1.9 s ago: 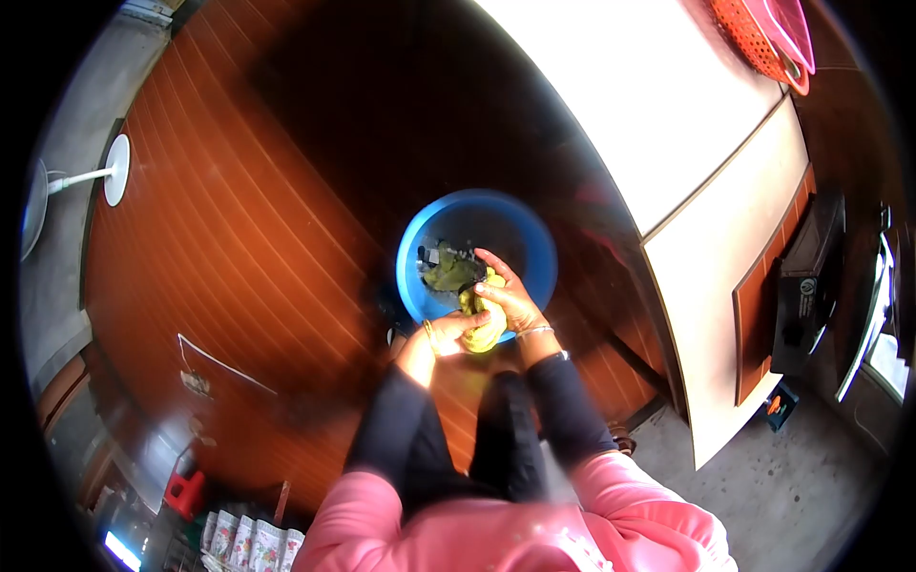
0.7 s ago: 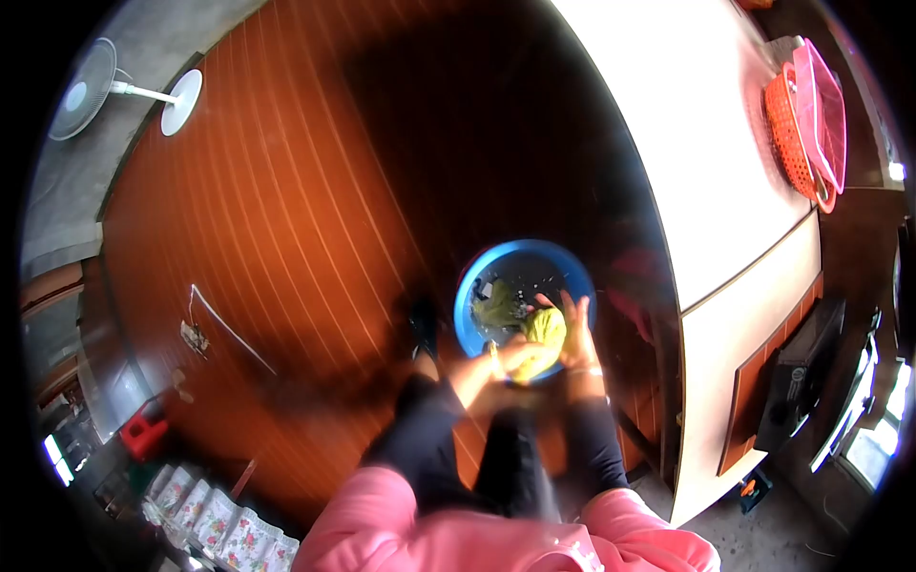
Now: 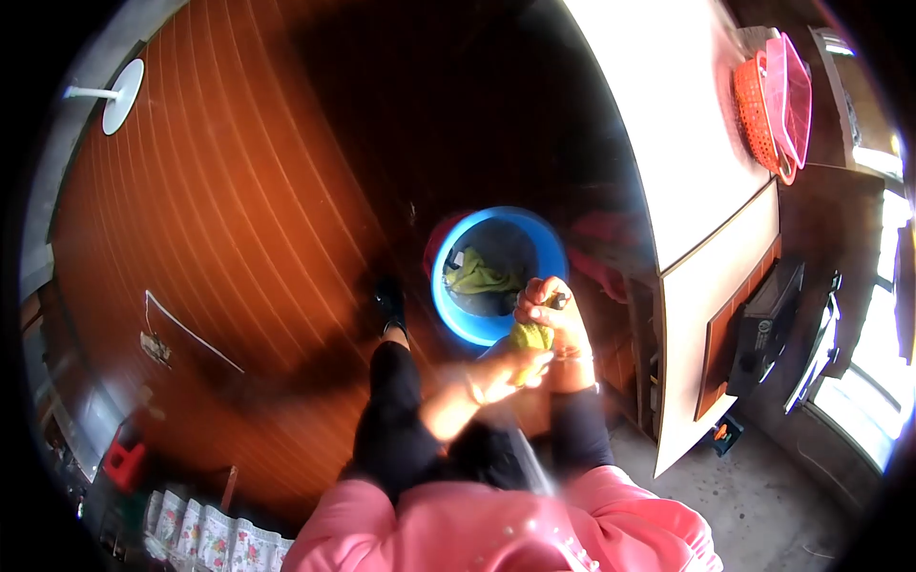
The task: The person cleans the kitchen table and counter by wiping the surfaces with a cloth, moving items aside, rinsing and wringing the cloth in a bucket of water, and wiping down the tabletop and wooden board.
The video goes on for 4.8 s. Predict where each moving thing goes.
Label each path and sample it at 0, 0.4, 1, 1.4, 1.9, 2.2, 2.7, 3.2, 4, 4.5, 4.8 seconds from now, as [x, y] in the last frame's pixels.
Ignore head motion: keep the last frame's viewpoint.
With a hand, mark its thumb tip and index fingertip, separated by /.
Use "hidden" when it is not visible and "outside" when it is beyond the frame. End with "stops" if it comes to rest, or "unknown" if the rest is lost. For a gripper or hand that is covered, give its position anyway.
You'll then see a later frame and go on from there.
yellow and dark blue cloth: [531, 336] [526, 333] [532, 327] [563, 407] [547, 322] [599, 201] [752, 88] [686, 27] [671, 79] outside outside
left hand: [547, 353]/[545, 348] [538, 354]/[539, 341] [525, 349]/[522, 327] [560, 402]/[560, 393] [501, 283]/[511, 295] [530, 147]/[526, 160] [732, 6]/outside outside outside outside outside
right hand: [532, 312]/[544, 302] [519, 296]/[534, 294] [543, 306]/[549, 310] [604, 399]/[582, 386] [636, 312]/[591, 306] [713, 204]/[685, 216] [784, 160]/[781, 174] [669, 1]/[695, 17] [640, 47]/[688, 90] outside outside

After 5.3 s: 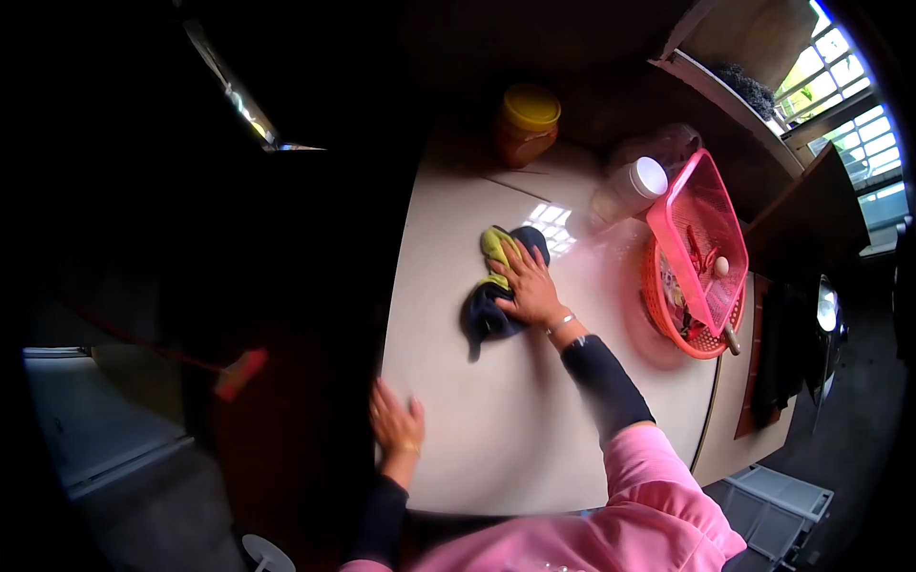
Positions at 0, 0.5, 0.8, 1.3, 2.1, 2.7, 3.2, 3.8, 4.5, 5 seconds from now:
yellow and dark blue cloth: [504, 279] [439, 262] [427, 273] [416, 359] [598, 301] [423, 475] [640, 404] [551, 451] [529, 501] [493, 422]
left hand: [412, 400]/[377, 380] [413, 400]/[376, 380] [414, 401]/[377, 381] [419, 411]/[382, 392] [411, 401]/[378, 381] [373, 459]/[361, 447] [371, 469]/[367, 461] [369, 463]/[371, 451] [271, 529]/[270, 531] [240, 426]/[241, 417]
right hand: [496, 300]/[492, 261] [437, 291]/[430, 253] [430, 299]/[415, 263] [426, 399]/[413, 357] [588, 311]/[604, 283] [416, 502]/[409, 469] [630, 412]/[651, 388] [532, 451]/[565, 435] [515, 507]/[543, 497] [479, 413]/[512, 405]

